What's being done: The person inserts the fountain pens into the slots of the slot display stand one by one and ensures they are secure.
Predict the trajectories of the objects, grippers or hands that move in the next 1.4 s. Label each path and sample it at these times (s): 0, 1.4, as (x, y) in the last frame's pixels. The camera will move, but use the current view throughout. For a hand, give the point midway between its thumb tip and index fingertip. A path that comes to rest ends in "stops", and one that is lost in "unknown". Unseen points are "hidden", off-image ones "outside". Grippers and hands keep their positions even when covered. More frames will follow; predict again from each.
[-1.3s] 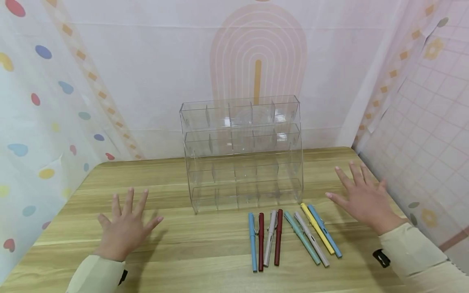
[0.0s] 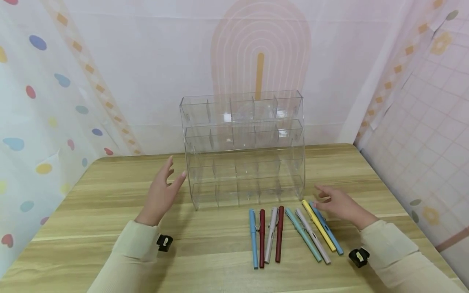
left hand: (169, 162) (179, 157)
right hand: (302, 194) (300, 205)

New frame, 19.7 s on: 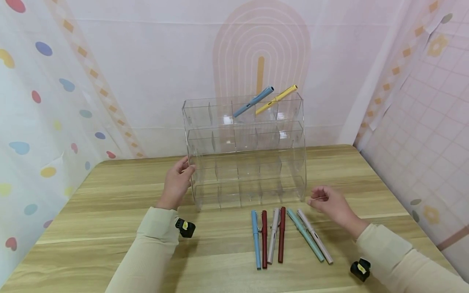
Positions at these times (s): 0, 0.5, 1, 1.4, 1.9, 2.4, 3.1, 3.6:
pale gray fountain pen: (315, 236) (315, 236) (315, 236) (316, 236) (318, 233) (323, 216) (322, 182) (311, 155)
right hand: (297, 196) (291, 209) (287, 212) (287, 214) (292, 208) (303, 189) (317, 157) (314, 137)

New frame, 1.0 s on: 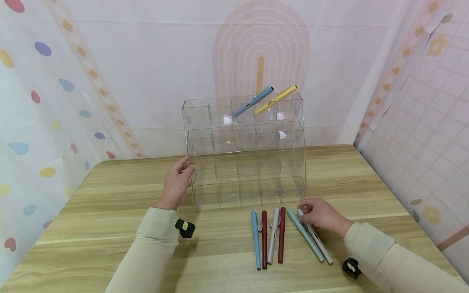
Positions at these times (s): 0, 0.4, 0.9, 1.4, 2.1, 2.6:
pale gray fountain pen: (315, 236) (316, 236) (318, 233) (323, 216) (322, 182) (310, 155)
right hand: (287, 213) (287, 214) (292, 208) (303, 189) (317, 157) (314, 137)

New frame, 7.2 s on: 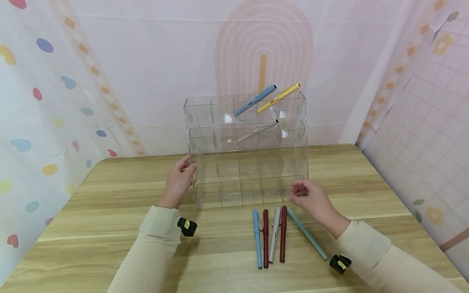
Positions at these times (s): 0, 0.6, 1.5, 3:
mint green fountain pen: (307, 234) (307, 234) (308, 234) (310, 175)
right hand: (279, 191) (277, 209) (276, 216) (302, 152)

